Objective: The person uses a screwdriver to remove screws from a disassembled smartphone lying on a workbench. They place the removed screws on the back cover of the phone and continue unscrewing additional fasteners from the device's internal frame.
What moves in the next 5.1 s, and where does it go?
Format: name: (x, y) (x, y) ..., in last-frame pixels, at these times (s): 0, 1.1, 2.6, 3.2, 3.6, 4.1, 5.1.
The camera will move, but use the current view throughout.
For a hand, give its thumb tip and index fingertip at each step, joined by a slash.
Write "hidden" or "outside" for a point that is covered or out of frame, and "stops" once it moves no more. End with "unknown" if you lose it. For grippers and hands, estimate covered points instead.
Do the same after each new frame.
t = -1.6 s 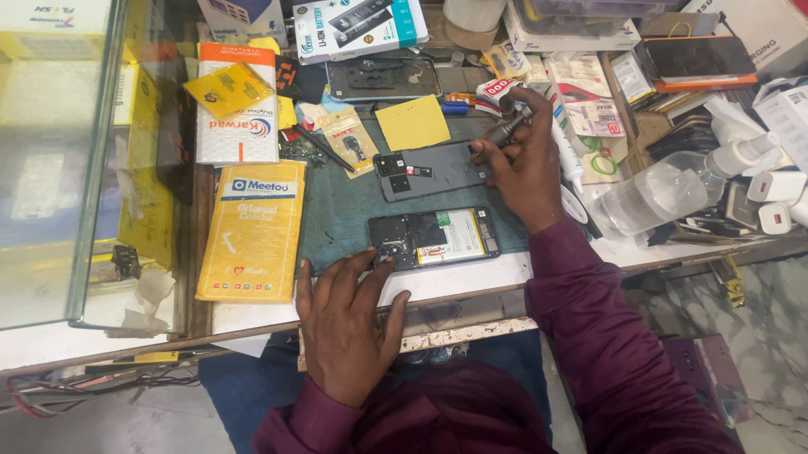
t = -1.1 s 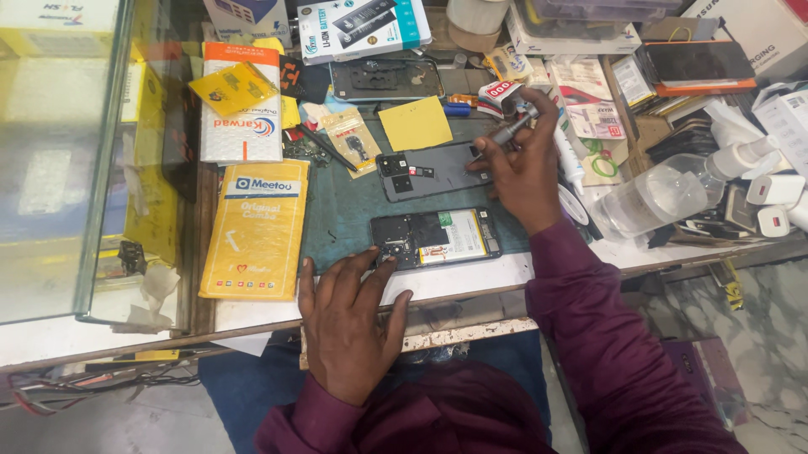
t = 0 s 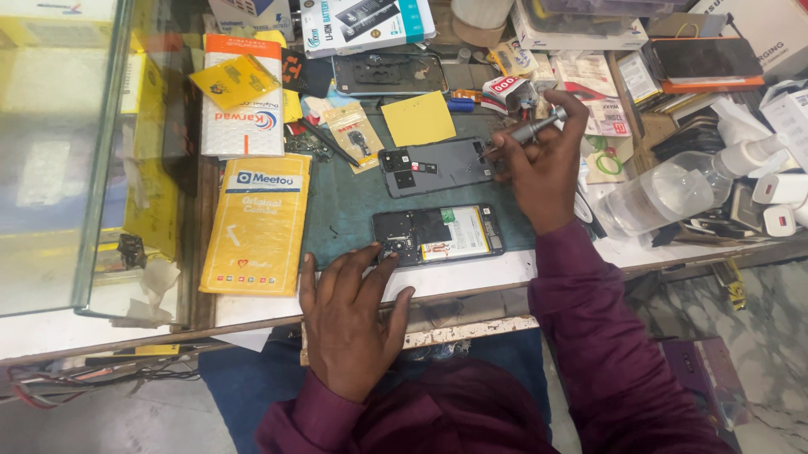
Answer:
grey precision screwdriver: (528, 131) (450, 250) (419, 231) (405, 227) (398, 235) stops
left hand: (406, 292)/(392, 255) (401, 292)/(393, 280) (398, 283)/(379, 254) stops
right hand: (500, 138)/(548, 95) (426, 269)/(464, 216) (411, 250)/(428, 191) (394, 247)/(383, 193) (396, 250)/(380, 203) stops

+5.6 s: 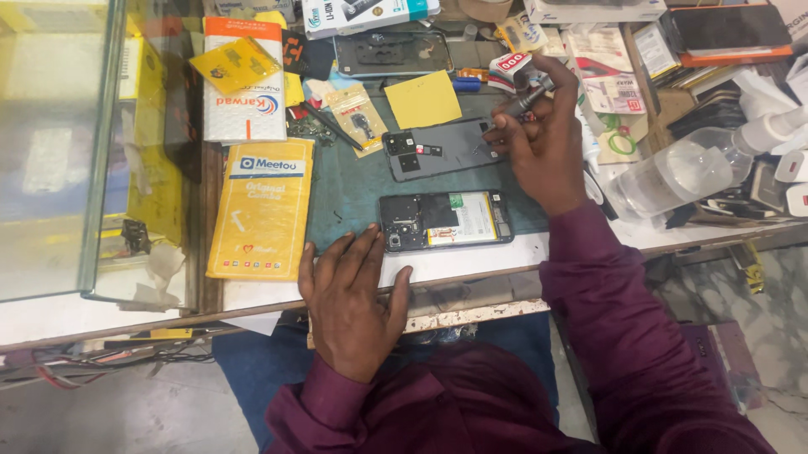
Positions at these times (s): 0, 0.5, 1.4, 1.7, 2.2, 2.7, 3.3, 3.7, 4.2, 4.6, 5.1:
grey precision screwdriver: (519, 106) (514, 108) (518, 111) (525, 109) (539, 127) (489, 217) (484, 223) (473, 235) (479, 237) (474, 240) (471, 245)
left hand: (404, 272)/(380, 236) (405, 273)/(380, 236) (406, 272)/(381, 237) (409, 269)/(384, 234) (409, 268)/(387, 231) (421, 263)/(416, 253) (423, 253)/(414, 247) (426, 253)/(416, 249) (420, 257)/(417, 249) (419, 259)/(421, 251) (419, 265)/(424, 253)
right hand: (501, 117)/(538, 57) (494, 122)/(530, 67) (502, 119)/(540, 65) (507, 117)/(548, 69) (518, 135)/(571, 77) (471, 227)/(522, 182) (465, 234)/(515, 193) (454, 245)/(504, 208) (458, 250)/(508, 208) (455, 254)/(500, 206) (450, 259)/(495, 214)

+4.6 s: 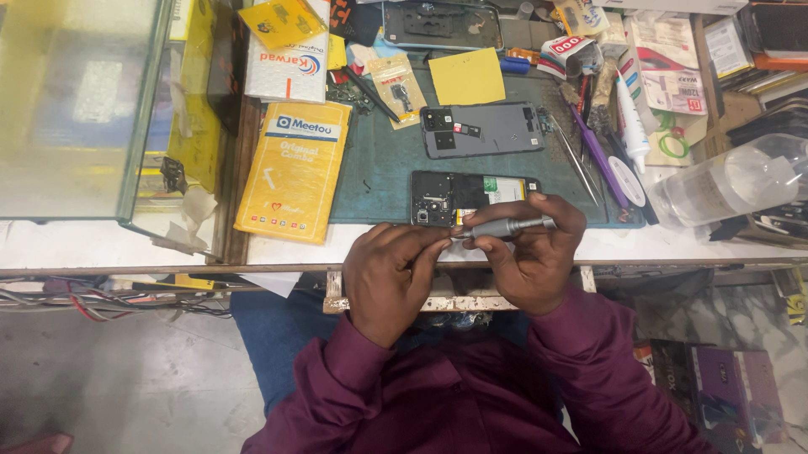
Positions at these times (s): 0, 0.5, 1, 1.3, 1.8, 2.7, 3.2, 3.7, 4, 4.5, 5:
grey precision screwdriver: (501, 228) (498, 233) (509, 196) (477, 200) (461, 197) (447, 205) (447, 200) (453, 200) stops
left hand: (442, 240)/(446, 233) (441, 247)/(448, 236) (426, 240)/(405, 200) (430, 236)/(410, 203) (430, 234)/(413, 204) (430, 233)/(411, 206) (428, 234)/(411, 207) (428, 233)/(412, 208) stops
right hand: (480, 241)/(534, 195) (473, 245)/(528, 203) (487, 207)/(547, 151) (457, 215)/(494, 159) (448, 211)/(474, 159) (454, 220)/(442, 168) (444, 219)/(435, 165) (451, 217)/(444, 162) (439, 214)/(439, 155) (440, 217)/(439, 160) (454, 216)/(451, 152)

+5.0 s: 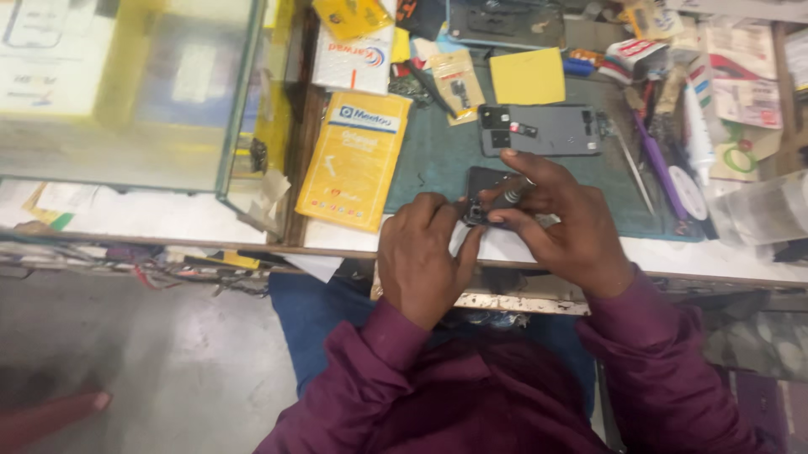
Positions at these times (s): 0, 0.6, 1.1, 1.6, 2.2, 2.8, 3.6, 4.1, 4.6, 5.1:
grey precision screwdriver: (508, 195) (624, 93) (628, 95) (637, 97) (632, 101) (580, 169) (535, 202) (533, 207) (550, 173) (507, 138)
left hand: (478, 233)/(461, 211) (475, 234)/(458, 206) (473, 236)/(456, 207) (474, 235)/(456, 206) (475, 237)/(459, 205) (475, 234)/(458, 201) (482, 245)/(481, 237) (481, 244)/(480, 238) (481, 243)/(472, 216) (479, 242)/(469, 217)
right hand: (501, 216)/(507, 151) (599, 101)/(661, 42) (604, 103)/(664, 46) (614, 98)/(679, 48) (609, 102)/(664, 57) (557, 176)/(622, 116) (507, 223)/(550, 159) (504, 228)/(550, 172) (517, 190)/(567, 133) (488, 156)/(515, 101)

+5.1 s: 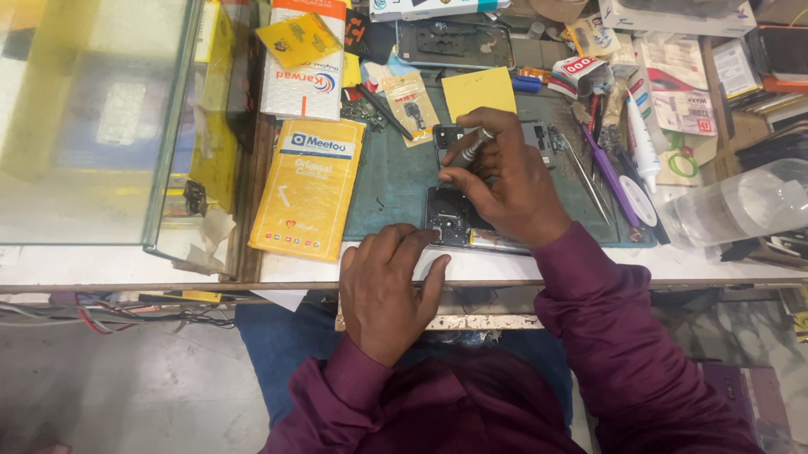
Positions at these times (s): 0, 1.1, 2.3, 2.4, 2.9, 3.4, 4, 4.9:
grey precision screwdriver: (465, 155) (453, 158) (451, 160) (451, 153) (578, 107) (582, 112) (473, 205) (477, 212)
left hand: (444, 260)/(433, 235) (443, 262)/(432, 239) (439, 262)/(433, 237) (438, 261)/(430, 240) (435, 261)/(424, 240) (437, 260)/(429, 239) (438, 255)/(433, 239) (428, 252)/(430, 244)
right hand: (448, 174)/(468, 120) (454, 159)/(454, 106) (443, 176)/(447, 115) (437, 175)/(446, 118) (550, 113)/(600, 59) (558, 119)/(609, 70) (455, 223)/(475, 155) (459, 230)/(490, 169)

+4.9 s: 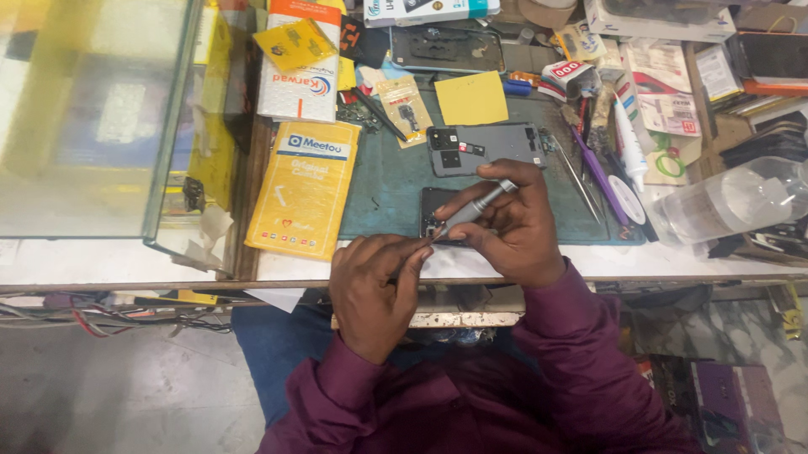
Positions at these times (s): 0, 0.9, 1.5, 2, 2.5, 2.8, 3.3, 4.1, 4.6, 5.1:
grey precision screwdriver: (470, 212) (463, 214) (475, 194) (452, 170) (447, 168) (446, 168) (446, 178) (442, 171) (569, 97) (552, 120)
left hand: (422, 251)/(424, 244) (421, 252)/(422, 250) (438, 256)/(422, 222) (439, 258)/(429, 228) (438, 257)/(430, 229) (437, 258)/(429, 228) (437, 257)/(428, 230) (438, 256)/(429, 229) (435, 261)/(426, 233) (433, 263)/(422, 236)
right hand: (453, 230)/(482, 170) (456, 233)/(475, 175) (458, 211)/(485, 150) (438, 189)/(451, 127) (432, 187)/(431, 128) (435, 181)/(437, 127) (435, 195)/(437, 133) (429, 188)/(436, 127) (546, 112)/(594, 52) (538, 130)/(573, 71)

